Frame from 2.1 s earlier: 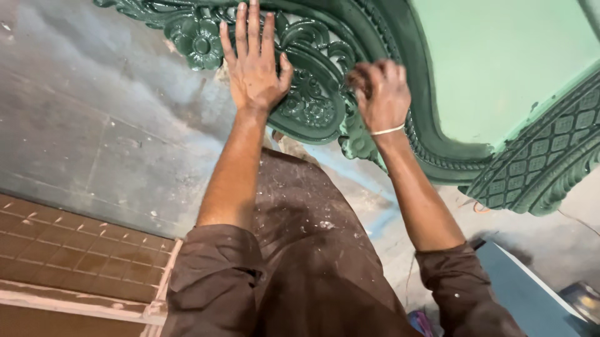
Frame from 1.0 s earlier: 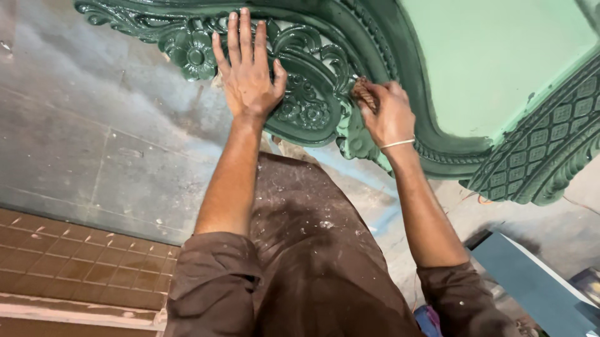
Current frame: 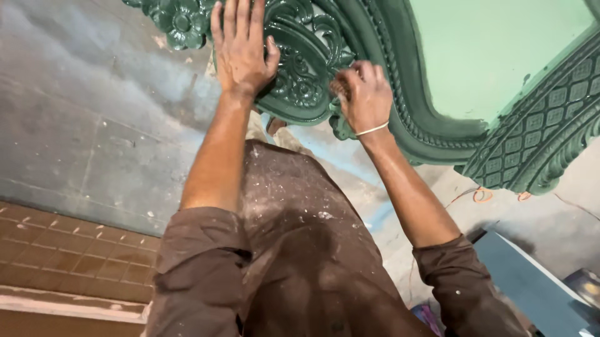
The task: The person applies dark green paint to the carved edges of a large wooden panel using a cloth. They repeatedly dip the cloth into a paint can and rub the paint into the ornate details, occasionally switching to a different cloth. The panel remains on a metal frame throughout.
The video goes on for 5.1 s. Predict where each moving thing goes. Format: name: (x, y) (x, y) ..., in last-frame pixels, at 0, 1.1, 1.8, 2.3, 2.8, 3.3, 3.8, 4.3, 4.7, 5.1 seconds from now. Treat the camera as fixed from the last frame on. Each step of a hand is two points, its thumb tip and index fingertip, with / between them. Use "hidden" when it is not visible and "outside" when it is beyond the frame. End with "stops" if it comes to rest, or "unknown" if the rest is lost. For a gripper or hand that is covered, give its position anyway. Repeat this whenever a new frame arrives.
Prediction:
brown striped patterned cloth: (341, 86) (333, 117) (358, 106) (368, 83) (371, 91) (367, 105) (367, 101) (377, 112) (393, 106) (399, 94)
left hand: (270, 39)/outside (288, 84)/(277, 46) (287, 81)/(280, 42) (289, 77)/(283, 38) (289, 76)/(283, 36) (287, 72)/(279, 32) (292, 70)/(285, 31) (293, 66)/(285, 25) (293, 63)/(285, 23) (293, 62)/(286, 20)
right hand: (340, 92)/(341, 76) (332, 122)/(333, 112) (353, 104)/(359, 91) (365, 86)/(376, 80) (366, 91)/(371, 82) (359, 112)/(365, 97) (363, 105)/(370, 95) (368, 116)/(376, 103) (388, 103)/(391, 92) (393, 102)/(397, 81)

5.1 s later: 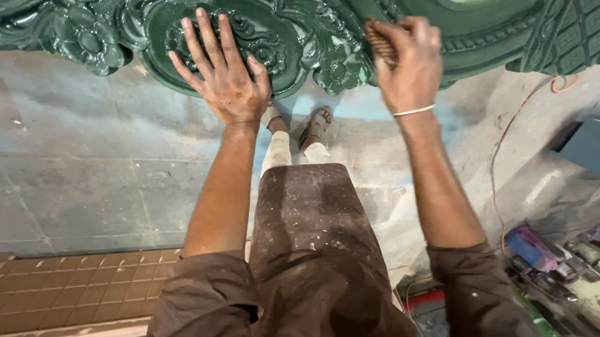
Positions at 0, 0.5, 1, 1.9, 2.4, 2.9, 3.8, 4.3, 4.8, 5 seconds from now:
brown striped patterned cloth: (381, 43) (370, 80) (385, 66) (357, 88) (346, 85) (383, 90) (384, 104) (379, 95) (428, 84) (404, 90)
left hand: (247, 55)/(219, 13) (244, 52)/(218, 11) (248, 53)/(217, 13) (211, 52)/(191, 30) (248, 41)/(230, 26) (243, 41)/(226, 22) (246, 45)/(226, 19) (247, 43)/(224, 16) (249, 43)/(225, 11) (253, 42)/(226, 12)
right hand: (378, 55)/(372, 28) (365, 87)/(368, 73) (379, 77)/(382, 57) (366, 101)/(362, 72) (346, 92)/(343, 74) (373, 92)/(377, 74) (382, 91)/(385, 71) (377, 92)/(385, 82) (413, 84)/(420, 75) (402, 90)/(411, 80)

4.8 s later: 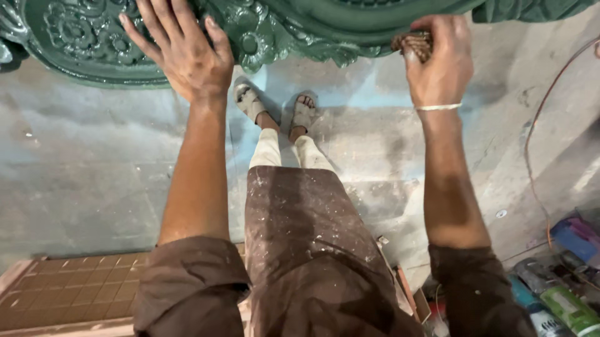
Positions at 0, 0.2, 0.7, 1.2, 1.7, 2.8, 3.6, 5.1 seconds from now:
brown striped patterned cloth: (414, 45) (389, 55) (335, 70) (313, 70) (356, 93) outside hidden outside
left hand: (205, 20)/outside (212, 19)/outside (210, 25)/outside (220, 33)/outside (233, 49)/(203, 12) outside outside unknown
right hand: (398, 46)/(405, 35) (387, 56)/(396, 43) (329, 82)/(328, 55) (325, 89)/(326, 67) (349, 90)/(364, 55) outside unknown

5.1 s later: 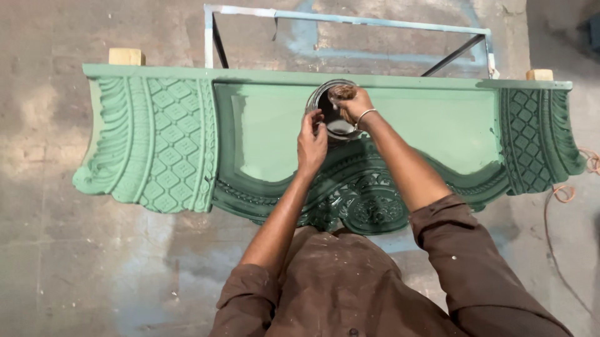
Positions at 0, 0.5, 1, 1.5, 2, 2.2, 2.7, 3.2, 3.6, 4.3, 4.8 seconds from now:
brown striped patterned cloth: (342, 94) (344, 92) (332, 103) (370, 127) (370, 234) (363, 246) (357, 308) outside outside outside outside
left hand: (321, 124)/(318, 111) (319, 135)/(318, 125) (315, 148)/(314, 139) (329, 176)/(326, 164) (371, 247)/(363, 237) (346, 265)/(338, 254) (345, 321)/(338, 312) outside outside outside outside
right hand: (332, 101)/(333, 93) (340, 100)/(346, 85) (338, 112)/(329, 105) (375, 119)/(365, 115) (376, 230)/(376, 218) (386, 233)/(385, 223) (370, 291)/(358, 278) (396, 325)/(389, 309) outside/(431, 331) (452, 323)/(441, 310) (503, 279)/(495, 265)

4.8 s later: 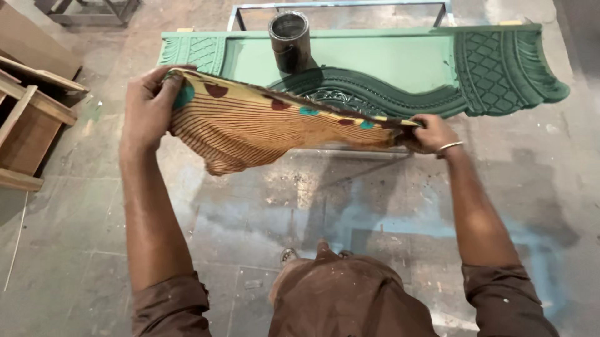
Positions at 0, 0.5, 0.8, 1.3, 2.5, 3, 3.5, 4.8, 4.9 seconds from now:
brown striped patterned cloth: (281, 124) (284, 139) (306, 153) (295, 181) (347, 205) (324, 203) (339, 196) (391, 99) (392, 89)
left hand: (178, 74)/(190, 71) (165, 103)/(174, 111) (172, 111)/(178, 124) (196, 153)/(203, 159) (332, 188)/(336, 185) (309, 199)/(312, 196) (324, 188)/(316, 179) (285, 97)/(283, 90) (283, 86)/(281, 77)
right hand: (415, 128)/(411, 121) (422, 124)/(421, 127) (408, 129)/(394, 131) (404, 141)/(384, 137) (368, 186)/(352, 192) (340, 193)/(326, 194) (343, 185)/(344, 173) (388, 101)/(404, 92) (390, 96)/(402, 79)

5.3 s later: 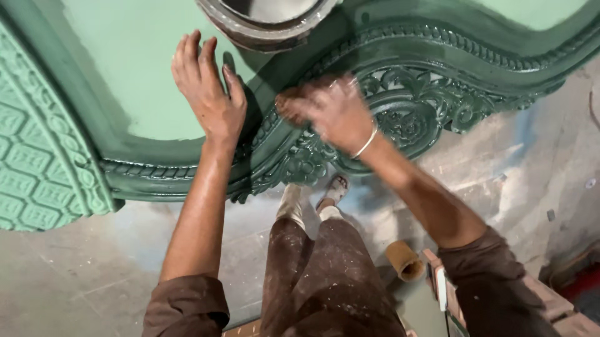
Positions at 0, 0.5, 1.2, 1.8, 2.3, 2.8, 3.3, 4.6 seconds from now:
brown striped patterned cloth: (298, 103) (400, 43) (418, 28) (487, 49) (422, 27) (495, 63) (505, 64) (569, 40)
left hand: (224, 68)/(210, 40) (229, 71)/(209, 40) (238, 68)/(220, 33) (324, 109)/(319, 80) (401, 93)/(403, 61) (400, 79)/(403, 49) (400, 78)/(406, 42) (410, 79)/(404, 47)
right hand: (324, 118)/(303, 104) (399, 49)/(415, 25) (398, 24)/(441, 2) (469, 45)/(513, 20) (415, 44)/(453, 4) (483, 77)/(501, 49) (504, 80)/(515, 58) (561, 51)/(578, 24)

